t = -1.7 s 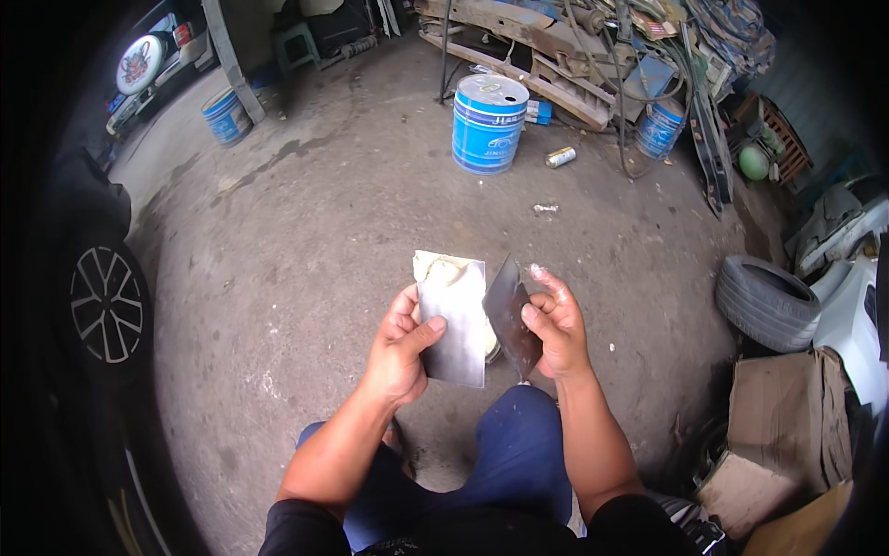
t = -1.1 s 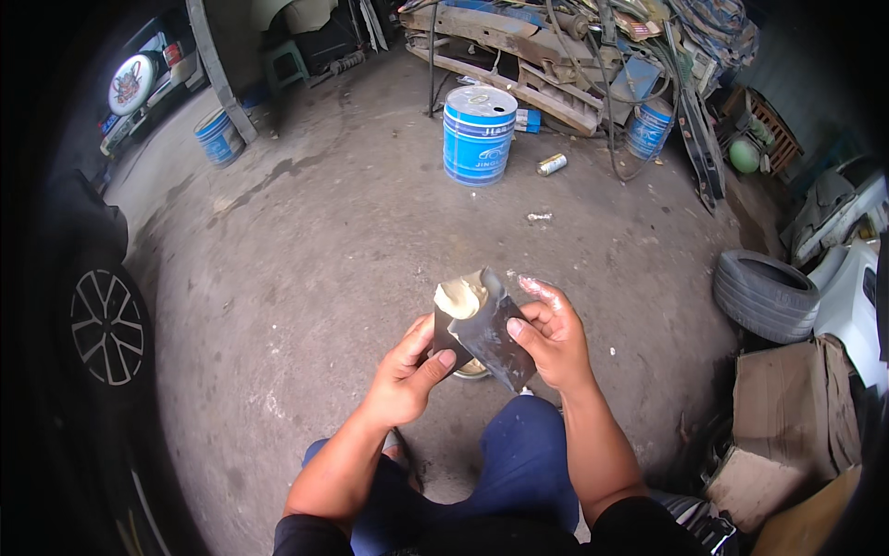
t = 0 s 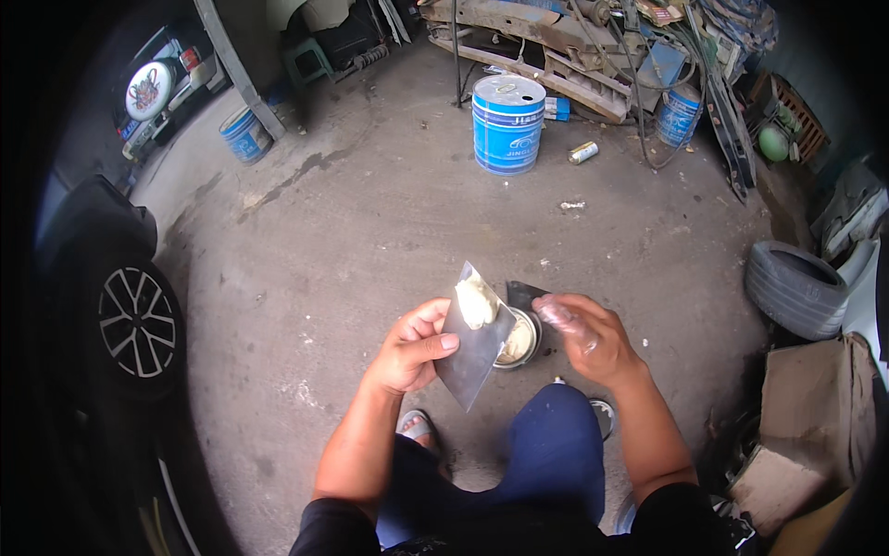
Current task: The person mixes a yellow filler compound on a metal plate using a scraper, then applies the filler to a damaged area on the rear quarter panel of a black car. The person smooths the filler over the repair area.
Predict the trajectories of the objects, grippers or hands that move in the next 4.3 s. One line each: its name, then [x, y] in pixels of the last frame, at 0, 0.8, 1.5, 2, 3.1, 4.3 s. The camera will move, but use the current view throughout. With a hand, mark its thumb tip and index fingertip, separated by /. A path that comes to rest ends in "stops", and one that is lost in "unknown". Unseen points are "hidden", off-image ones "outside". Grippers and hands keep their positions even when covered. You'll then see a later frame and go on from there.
rectangular metal mixing plate: [472, 338] [442, 313] [465, 299] [483, 317] [478, 310] [449, 297]
dark metal scraper: [526, 297] [522, 311] [510, 341] [540, 283] [535, 306] [512, 327]
left hand: [454, 339]/[474, 303] [434, 311]/[442, 299] [452, 312]/[447, 274] [464, 334]/[473, 309] [468, 314]/[462, 291] [440, 306]/[431, 280]
right hand: [565, 320]/[553, 296] [540, 307]/[541, 260] [529, 339]/[541, 299] [567, 293]/[587, 238] [550, 328]/[568, 264] [522, 361]/[529, 293]

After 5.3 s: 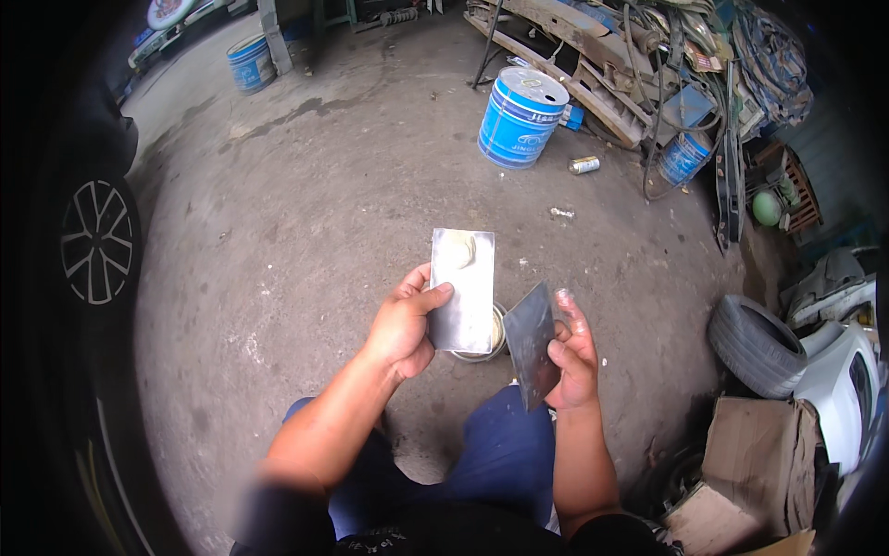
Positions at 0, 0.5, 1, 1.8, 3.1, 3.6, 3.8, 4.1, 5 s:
rectangular metal mixing plate: [461, 289] [450, 276] [483, 317] [473, 339] [468, 299] [457, 287] [468, 287] [486, 324] [485, 352]
dark metal scraper: [532, 345] [545, 339] [520, 325] [529, 318] [529, 360] [548, 333] [512, 345] [527, 333] [540, 329]
left hand: [449, 285]/[456, 264] [440, 283]/[439, 252] [470, 330]/[490, 290] [456, 335]/[472, 307] [456, 298]/[461, 279] [448, 300]/[445, 267] [459, 312]/[458, 263] [477, 339]/[495, 304] [471, 345]/[489, 326]
right hand: [549, 348]/[555, 294] [550, 337]/[568, 294] [540, 324]/[562, 266] [556, 361]/[540, 334] [542, 353]/[555, 297] [559, 326]/[576, 287] [529, 342]/[549, 296] [545, 328]/[565, 275] [563, 369]/[552, 347]

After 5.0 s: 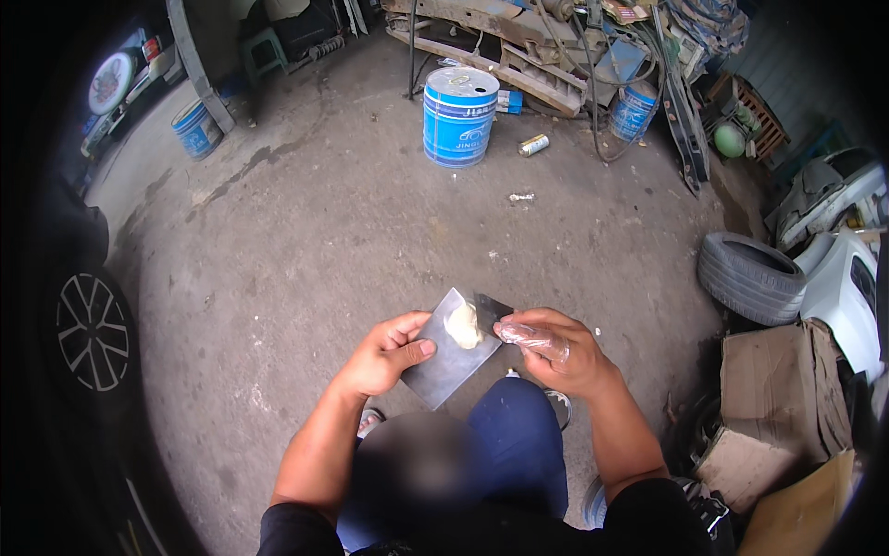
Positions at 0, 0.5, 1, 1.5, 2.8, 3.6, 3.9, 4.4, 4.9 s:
rectangular metal mixing plate: [449, 349] [481, 363] [382, 333] [348, 340] [321, 338] [331, 337] [336, 336] [334, 341] [366, 332]
dark metal scraper: [493, 314] [487, 287] [391, 280] [355, 293] [317, 294] [332, 292] [337, 289] [334, 290] [360, 277]
round metal can lid: [556, 409] [556, 409] [556, 409] [547, 410] [456, 326] stops
white hardener tube: hidden hidden [518, 389] [518, 389] [518, 389] [508, 378] [514, 364] [473, 353] [488, 325]
left hand: [433, 345]/[447, 323] [464, 358]/[477, 335] [363, 337]/[368, 308] [331, 345]/[333, 313] [305, 343]/[304, 317] [315, 340]/[315, 316] [321, 340]/[320, 316] [319, 345]/[318, 319] [353, 335]/[356, 315]
right hand: [529, 348]/[506, 329] [513, 311]/[533, 263] [587, 389]/[588, 384] [560, 422]/[572, 424] [487, 349]/[482, 335] [507, 391]/[514, 368] [512, 363]/[525, 346] [468, 349]/[473, 329] [487, 330]/[507, 291]

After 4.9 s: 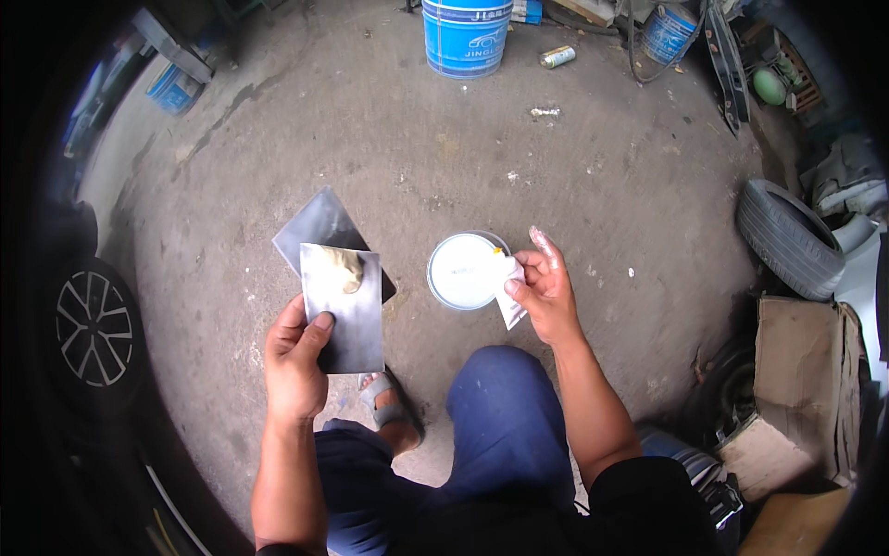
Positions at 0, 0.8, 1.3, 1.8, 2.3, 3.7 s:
rectangular metal mixing plate: [343, 309] [405, 279] [414, 277] [421, 279] [424, 279] [336, 288]
dark metal scraper: [328, 234] [384, 206] [398, 207] [406, 209] [409, 207] [315, 224]
white hardener tube: [510, 289] [464, 321] [443, 322] [450, 322] [450, 321] [446, 276]
left hand: [325, 316]/[328, 285] [385, 285]/[392, 259] [397, 282]/[402, 256] [404, 284]/[408, 260] [405, 285]/[411, 261] [320, 298]/[324, 274]
right hand: [507, 285]/[533, 232] [476, 298]/[492, 229] [469, 294]/[474, 235] [477, 286]/[481, 236] [479, 281]/[483, 234] [468, 297]/[460, 274]

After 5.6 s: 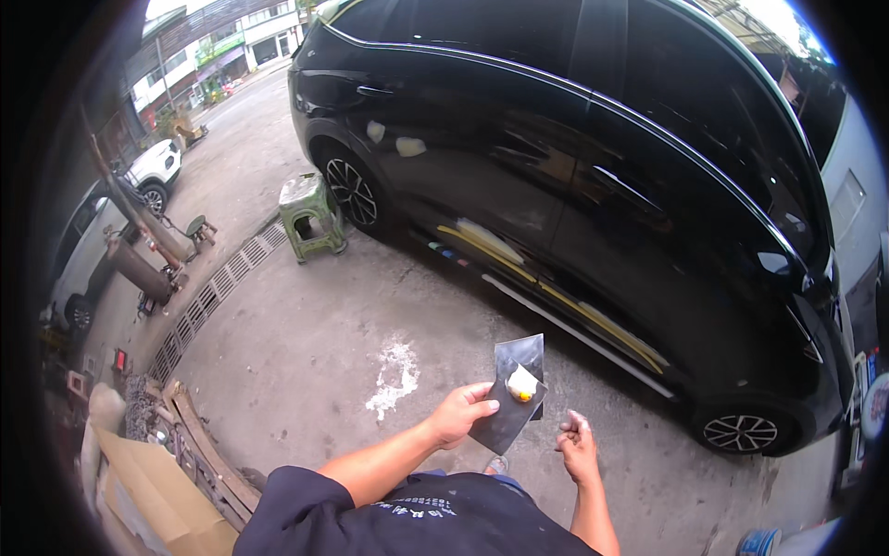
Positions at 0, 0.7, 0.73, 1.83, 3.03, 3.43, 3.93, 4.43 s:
rectangular metal mixing plate: [507, 410] [321, 360] [310, 358] [220, 274] [178, 262] [173, 235] [171, 204] [171, 196]
dark metal scraper: [520, 359] [313, 315] [305, 315] [233, 270] [186, 257] [181, 229] [188, 196] [180, 191]
left hand: [494, 406]/[508, 392] [306, 367]/[313, 349] [295, 363]/[301, 345] [213, 306]/[218, 308] [224, 418]/[231, 420] [170, 264]/[175, 266] [169, 207]/[170, 207] [169, 199]/[170, 194]
right hand: [561, 435]/[568, 413] [336, 327]/[340, 292] [327, 322]/[331, 287] [235, 265]/[236, 253] [185, 253]/[189, 243] [182, 226]/[183, 219] [190, 191]/[193, 185] [180, 186]/[181, 185]

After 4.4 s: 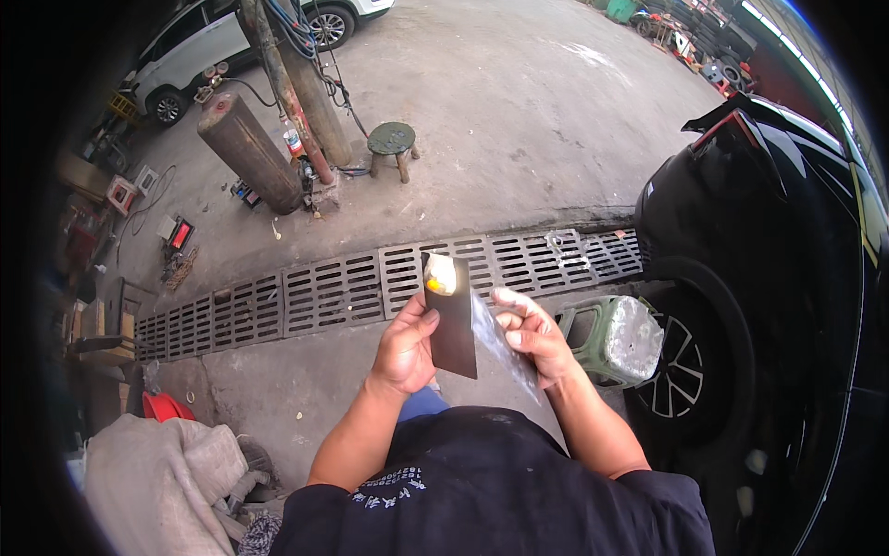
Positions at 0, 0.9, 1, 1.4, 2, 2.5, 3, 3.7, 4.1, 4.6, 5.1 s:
rectangular metal mixing plate: [450, 314] [511, 130] [524, 123] [520, 93] [503, 33] [525, 23] [545, 10] [547, 5] [549, 5] [566, 11] [590, 14]
dark metal scraper: [503, 347] [536, 154] [554, 130] [546, 68] [516, 28] [541, 12] [574, 21] outside [566, 7] [573, 8] [604, 16]
left hand: [433, 314]/[441, 294] [504, 132]/[516, 134] [520, 121]/[529, 130] [501, 79]/[531, 92] [492, 26]/[508, 34] [515, 15]/[530, 24] [535, 3]/[547, 12] outside/[552, 7] outside/[555, 7] [561, 6]/[568, 14] [584, 8]/[595, 16]
right hand: [515, 333]/[500, 289] [550, 150]/[553, 128] [567, 127]/[570, 107] [568, 87]/[554, 55] [527, 36]/[520, 23] [552, 21]/[542, 8] [578, 21]/[583, 19] [565, 0]/outside [569, 11]/[567, 3] [576, 13]/[576, 7] [608, 22]/[606, 13]

